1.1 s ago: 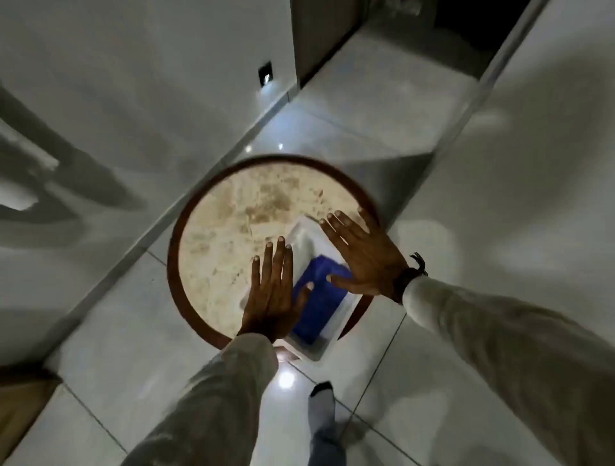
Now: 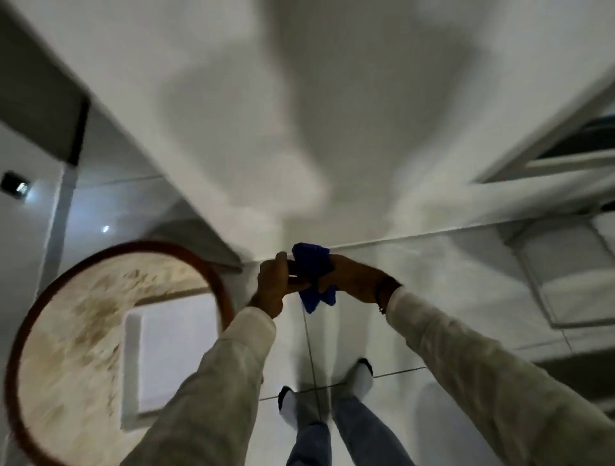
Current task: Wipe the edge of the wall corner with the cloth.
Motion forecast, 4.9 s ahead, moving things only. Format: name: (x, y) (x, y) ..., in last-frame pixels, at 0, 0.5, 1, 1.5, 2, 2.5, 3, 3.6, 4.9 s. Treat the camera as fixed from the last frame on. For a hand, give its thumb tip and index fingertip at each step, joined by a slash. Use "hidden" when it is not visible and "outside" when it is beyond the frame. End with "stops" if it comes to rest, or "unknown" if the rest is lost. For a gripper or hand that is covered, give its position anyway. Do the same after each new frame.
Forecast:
blue cloth: (313, 275) (419, 283) (379, 269) (374, 251) (374, 250) (377, 250) (372, 252) (369, 251) (432, 241)
left hand: (285, 258)/(300, 266) (395, 252)/(389, 237) (378, 252)/(388, 234) (373, 240)/(390, 234) (375, 238)/(391, 234) (373, 239)/(391, 234) (372, 240)/(389, 235) (372, 241)/(390, 235) (407, 247)/(415, 231)
right hand: (323, 289)/(309, 277) (418, 284)/(419, 282) (376, 270)/(379, 267) (365, 252)/(369, 247) (367, 253)/(367, 250) (373, 252)/(373, 251) (371, 252)/(370, 252) (366, 251)/(366, 251) (423, 253)/(419, 240)

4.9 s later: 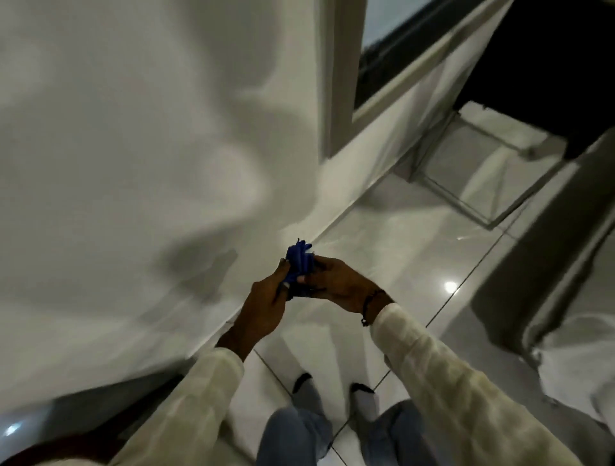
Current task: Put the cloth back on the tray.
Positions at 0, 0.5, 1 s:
blue cloth: (299, 266) (94, 443) outside
left hand: (284, 284)/(286, 257) outside outside
right hand: (300, 283)/(293, 266) (107, 405)/(113, 384) outside

